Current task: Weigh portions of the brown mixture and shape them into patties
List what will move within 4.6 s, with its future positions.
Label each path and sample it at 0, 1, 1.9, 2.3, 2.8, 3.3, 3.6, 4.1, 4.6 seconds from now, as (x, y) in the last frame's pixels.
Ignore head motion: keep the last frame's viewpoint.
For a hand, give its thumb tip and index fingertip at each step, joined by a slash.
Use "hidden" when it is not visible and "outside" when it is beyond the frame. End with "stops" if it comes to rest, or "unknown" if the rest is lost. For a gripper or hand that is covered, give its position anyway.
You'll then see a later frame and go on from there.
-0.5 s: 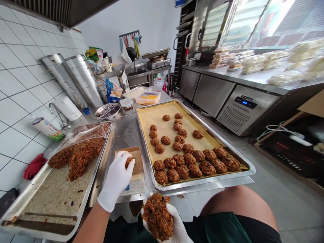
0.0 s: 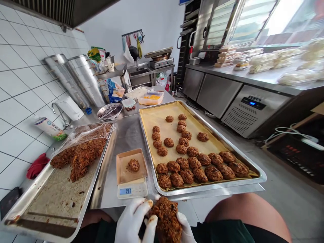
brown mixture patty: (133, 165) (133, 165) (133, 165) (133, 165) (134, 167) (131, 162) (120, 161) (115, 182) (119, 185)
left hand: (149, 213)/(151, 203) (153, 223)/(157, 214) (134, 165)/(136, 166) (118, 164)/(122, 160) (133, 162)/(134, 157) (134, 158)/(135, 155) (127, 155)/(128, 155) (119, 171)/(121, 168) (117, 173)/(124, 172)
right hand: (177, 212)/(165, 205) (179, 213)/(165, 200) (179, 212)/(164, 200) (178, 210)/(164, 199) (175, 211)/(161, 201) (178, 208)/(164, 200) (177, 208)/(164, 197) unknown

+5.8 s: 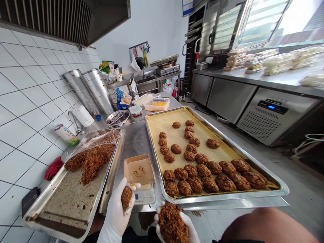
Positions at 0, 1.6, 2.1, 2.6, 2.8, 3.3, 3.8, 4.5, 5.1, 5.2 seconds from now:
large lump of brown mixture: (173, 223) (175, 225) (179, 228) (184, 232) (191, 233) (166, 223) (163, 230) (168, 231) (168, 228) (169, 227)
brown mixture patty: (127, 198) (134, 195) (147, 177) (177, 133) stops
brown mixture patty: hidden hidden hidden hidden hidden hidden hidden (146, 212) (137, 172) (135, 177)
left hand: (127, 179)/(131, 189) (140, 188)/(140, 183) (150, 166)/(156, 172) (177, 138)/(174, 131) (200, 226)/(203, 205) (170, 221)/(165, 202) (161, 212)/(163, 222) (157, 202)/(154, 213) (131, 166)/(132, 162) (120, 167)/(122, 163)

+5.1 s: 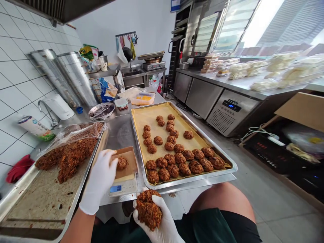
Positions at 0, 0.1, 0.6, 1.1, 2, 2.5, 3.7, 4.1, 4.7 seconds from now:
large lump of brown mixture: (149, 209) (150, 208) (153, 216) (147, 218) (147, 212) (147, 212) (148, 212) (147, 213) (148, 215)
left hand: (115, 158)/(116, 153) (103, 159)/(106, 155) (139, 212)/(147, 206) (153, 226)/(146, 194) (134, 210)/(141, 206) (132, 208)/(138, 209) (135, 212)/(139, 207) (135, 215)/(141, 210) (134, 215)/(140, 218)
right hand: (151, 196)/(147, 191) (153, 196)/(148, 191) (160, 194)/(147, 190) (149, 197)/(135, 196) (148, 206)/(145, 192) (147, 206)/(143, 194) (150, 202)/(143, 194) (149, 204)/(144, 194) (148, 207)/(144, 198)

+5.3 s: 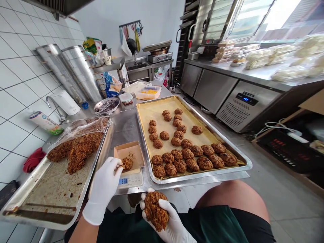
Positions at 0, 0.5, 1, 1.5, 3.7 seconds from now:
brown mixture patty: (127, 163) (127, 163) (127, 163) (127, 162) (126, 185)
left hand: (120, 166)/(122, 164) (104, 163)/(111, 154) (117, 162)/(124, 156) (125, 163)/(135, 157) (130, 171)/(133, 173)
right hand: (160, 201)/(150, 192) (161, 196)/(154, 188) (159, 197)/(150, 192) (162, 196)/(155, 188) unknown

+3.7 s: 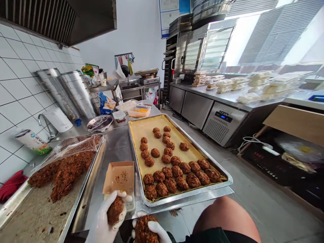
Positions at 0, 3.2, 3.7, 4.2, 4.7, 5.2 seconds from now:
large lump of brown mixture: hidden hidden hidden (156, 212) (131, 228) (139, 217)
brown mixture patty: (115, 209) (138, 170) (152, 143) (156, 142) stops
left hand: (119, 193)/(122, 194) (151, 166)/(147, 165) (158, 136)/(156, 136) unknown

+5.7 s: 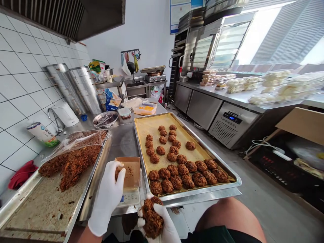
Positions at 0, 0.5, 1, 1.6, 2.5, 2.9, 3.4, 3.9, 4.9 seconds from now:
large lump of brown mixture: (153, 217) (150, 220) (152, 223) (154, 225) (155, 226) (155, 226) (155, 226) (149, 230) (152, 230)
brown mixture patty: (119, 173) (128, 168) (128, 168) (128, 168) (128, 168) (128, 168) (128, 168) (128, 168) (124, 165)
left hand: (125, 170)/(126, 171) (133, 196)/(135, 192) (143, 221)/(148, 214) (138, 227)/(146, 224) (139, 223)/(146, 224) (127, 188)/(129, 186) (125, 165)/(129, 165) (110, 173)/(114, 169) (127, 158)/(130, 160)
right hand: (155, 204)/(151, 198) (158, 208)/(151, 200) (151, 217)/(146, 203) (150, 224)/(147, 214) (149, 219)/(150, 217) (152, 219)/(150, 218) (154, 217)/(151, 213) (150, 229)/(143, 219) (154, 225)/(145, 215)

